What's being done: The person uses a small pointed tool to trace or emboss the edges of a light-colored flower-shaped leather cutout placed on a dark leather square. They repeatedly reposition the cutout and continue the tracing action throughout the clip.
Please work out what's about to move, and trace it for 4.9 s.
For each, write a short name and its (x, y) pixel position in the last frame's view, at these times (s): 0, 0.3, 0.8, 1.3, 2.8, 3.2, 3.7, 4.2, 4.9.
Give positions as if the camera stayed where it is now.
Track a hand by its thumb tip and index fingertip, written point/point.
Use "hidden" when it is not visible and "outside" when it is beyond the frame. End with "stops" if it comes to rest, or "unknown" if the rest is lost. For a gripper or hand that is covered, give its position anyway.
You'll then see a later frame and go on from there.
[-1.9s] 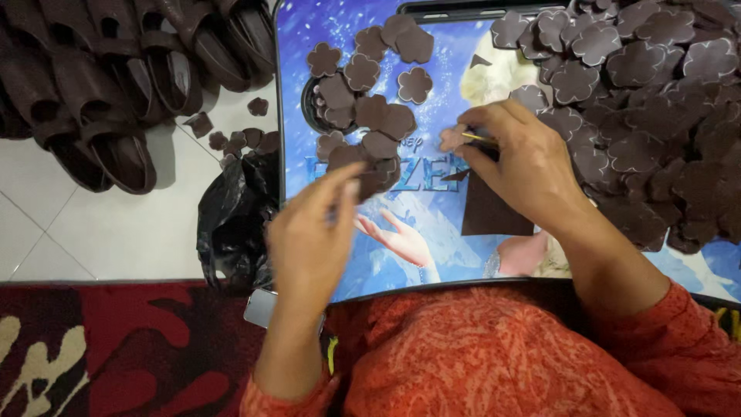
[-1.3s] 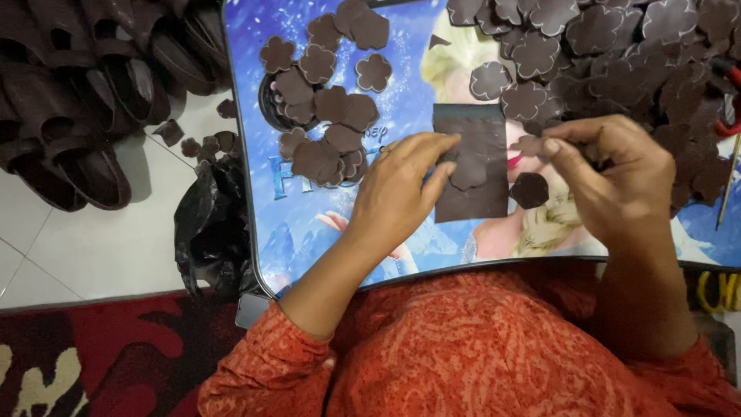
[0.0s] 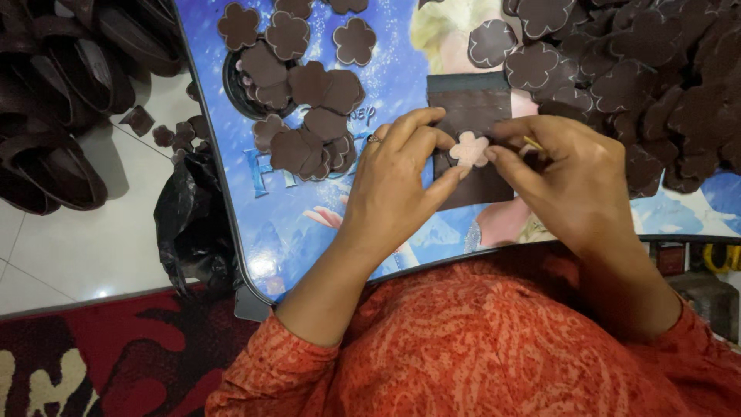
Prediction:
thin yellow pointed tracing tool: (531, 142) (523, 155) (524, 159) (523, 159) (515, 146) stops
left hand: (461, 170)/(446, 147) (460, 170)/(445, 145) (459, 172)/(447, 147) (456, 169)/(448, 146) (464, 173)/(454, 141) (464, 174)/(448, 145) (463, 171)/(450, 148) (458, 162)/(454, 149) (454, 177)/(468, 155)
right hand: (492, 150)/(502, 125) (491, 173)/(496, 130) (489, 171)/(492, 133) (489, 172)/(492, 135) (487, 172)/(492, 132) (488, 168)/(492, 130) (491, 164)/(493, 129) stops

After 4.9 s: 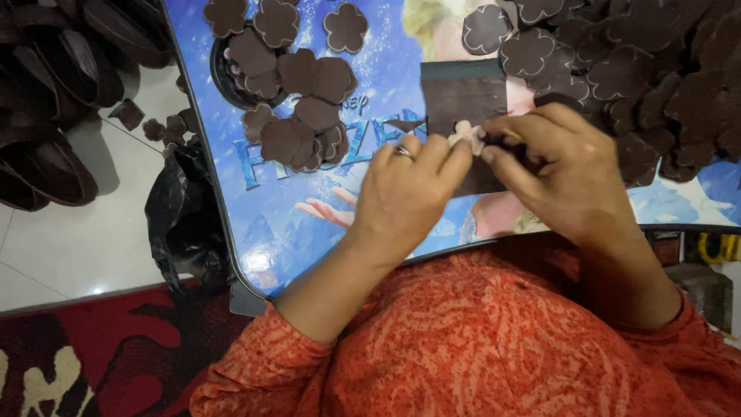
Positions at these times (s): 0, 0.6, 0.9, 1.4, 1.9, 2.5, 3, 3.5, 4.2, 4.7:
thin yellow pointed tracing tool: (511, 136) (514, 154) (505, 156) (508, 156) (513, 133) (520, 122) (526, 128) (541, 131) (540, 149) (529, 154)
left hand: (450, 167)/(463, 143) (458, 186)/(463, 155) (459, 186)/(462, 160) (459, 186)/(463, 151) (458, 187)/(461, 148) (461, 182)/(468, 136) (463, 176)/(464, 149) (457, 174)/(472, 126) (458, 168)/(473, 131) (452, 157)/(472, 132)
right hand: (489, 151)/(490, 122) (483, 148)/(480, 152) (475, 148)/(470, 148) (484, 151)/(485, 153) (484, 123)/(487, 131) (490, 109)/(491, 123) (502, 116)/(500, 128) (518, 120)/(516, 128) (515, 140)/(514, 152) (500, 145)/(498, 153)

